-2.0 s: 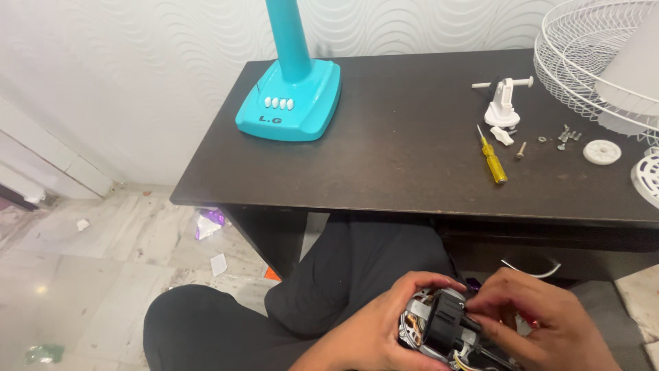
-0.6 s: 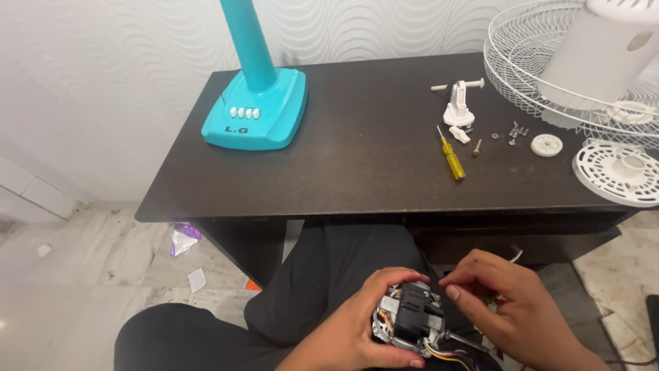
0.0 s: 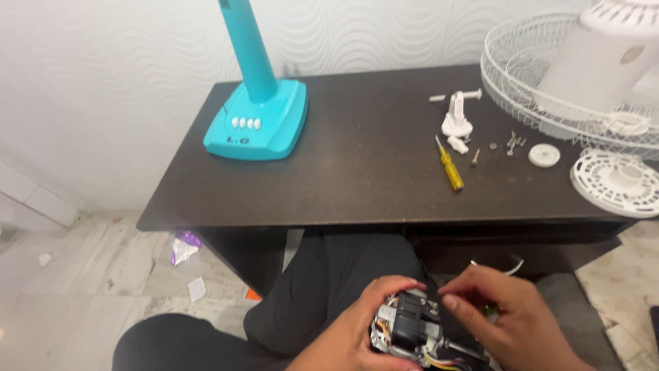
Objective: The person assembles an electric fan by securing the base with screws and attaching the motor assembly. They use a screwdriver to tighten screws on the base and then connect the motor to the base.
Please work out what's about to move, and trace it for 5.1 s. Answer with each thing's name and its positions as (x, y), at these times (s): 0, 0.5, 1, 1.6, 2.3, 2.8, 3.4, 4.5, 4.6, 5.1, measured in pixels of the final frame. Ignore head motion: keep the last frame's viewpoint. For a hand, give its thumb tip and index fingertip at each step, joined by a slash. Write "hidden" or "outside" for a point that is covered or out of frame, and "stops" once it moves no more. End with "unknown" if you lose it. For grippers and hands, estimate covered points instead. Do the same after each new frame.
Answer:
black and silver fan motor: (407, 326) (402, 322) (398, 319) (400, 329) (413, 330) (412, 329) (410, 335) (400, 339) (406, 350) (406, 352)
yellow screwdriver: (450, 167) (450, 167) (450, 167) (447, 185) (485, 299) (488, 296) (479, 298) (471, 306) (474, 311) (443, 318)
left hand: outside/(413, 286) (406, 354)/(409, 286) (409, 364)/(405, 287) outside/(410, 296) (412, 349)/(425, 307) (410, 345)/(423, 304) (414, 355)/(424, 303) outside/(415, 301) outside/(417, 313) (406, 369)/(417, 317)
right hand: (448, 302)/(449, 297) (441, 296)/(444, 291) (460, 238)/(470, 204) (469, 189)/(474, 177) (524, 303)/(497, 262) (522, 293)/(492, 254) (513, 293)/(484, 254) (474, 321)/(464, 271) (476, 337)/(461, 277) (454, 344)/(430, 283)

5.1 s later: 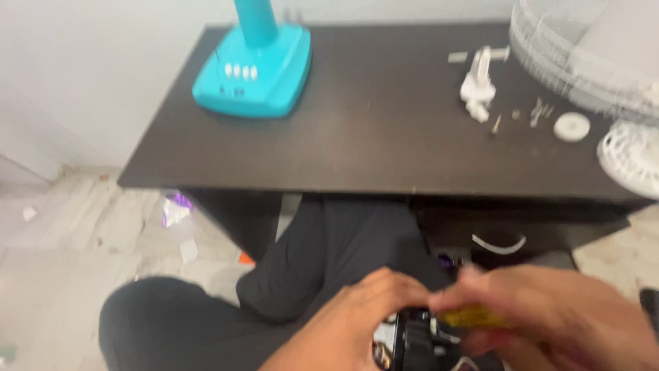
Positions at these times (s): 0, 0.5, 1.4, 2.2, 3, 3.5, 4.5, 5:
black and silver fan motor: (414, 342) (403, 332) (392, 326) (396, 343) (412, 342) (405, 342) stops
yellow screwdriver: (474, 316) (443, 305) (441, 310) (441, 315) (434, 307) (456, 315) (449, 321) (455, 323)
left hand: (413, 361)/(428, 304) (404, 342)/(429, 302) (409, 334)/(422, 320) (423, 327)/(419, 317) outside/(428, 322) outside/(438, 305) outside/(430, 308) (415, 365)/(427, 310)
right hand: (474, 340)/(457, 273) (448, 322)/(441, 270) (452, 325)/(421, 273) (451, 327)/(426, 292) (432, 318)/(419, 278) (462, 333)/(440, 283) (447, 339)/(448, 295) (451, 346)/(463, 304)

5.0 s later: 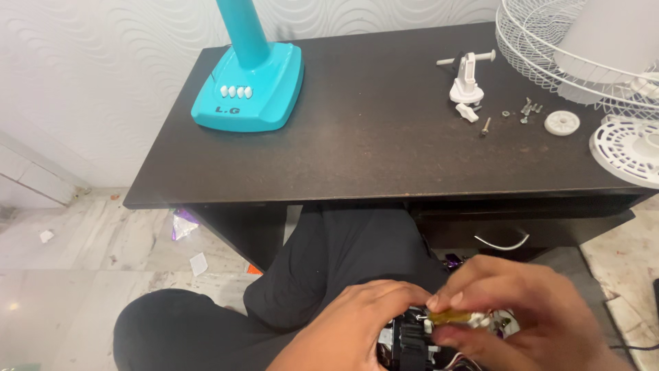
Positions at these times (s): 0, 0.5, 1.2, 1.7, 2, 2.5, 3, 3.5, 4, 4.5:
black and silver fan motor: (408, 340) (408, 350) (409, 344) (419, 343) (421, 339) (417, 341) (385, 331) (372, 331) (381, 333) (382, 328)
yellow screwdriver: (450, 315) hidden hidden (450, 305) (453, 309) (467, 296) (444, 300) (415, 305) (401, 276) (391, 264)
left hand: (418, 359)/(428, 304) outside/(424, 311) outside/(414, 321) outside/(431, 307) outside/(434, 303) outside/(428, 303) (404, 365)/(413, 305) (383, 370)/(411, 314) (379, 365)/(406, 329) (382, 360)/(396, 313)
right hand: (449, 337)/(456, 296) (461, 318)/(424, 316) (446, 332)/(433, 317) (454, 309)/(443, 288) (449, 316)/(449, 285) (435, 299)/(446, 294) (457, 284)/(436, 334) (424, 296)/(414, 329) (407, 275)/(392, 301) (399, 261)/(375, 280)

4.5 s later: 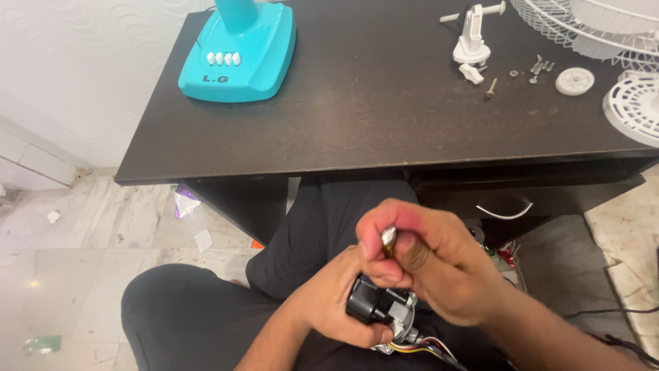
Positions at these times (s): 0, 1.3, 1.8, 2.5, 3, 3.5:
black and silver fan motor: (381, 307) hidden hidden (375, 285) (348, 305) (358, 299)
yellow screwdriver: (389, 242) (461, 157) (441, 127) (457, 108) stops
small metal screw: hidden hidden hidden hidden (554, 73) (602, 40)
left hand: (381, 339)/(395, 291) (380, 242)/(390, 235) unknown
right hand: (397, 240)/(372, 260) (478, 174)/(503, 168) (464, 138)/(470, 123) (555, 75)/(563, 67) (559, 77)/(563, 75) (604, 51)/(610, 54)

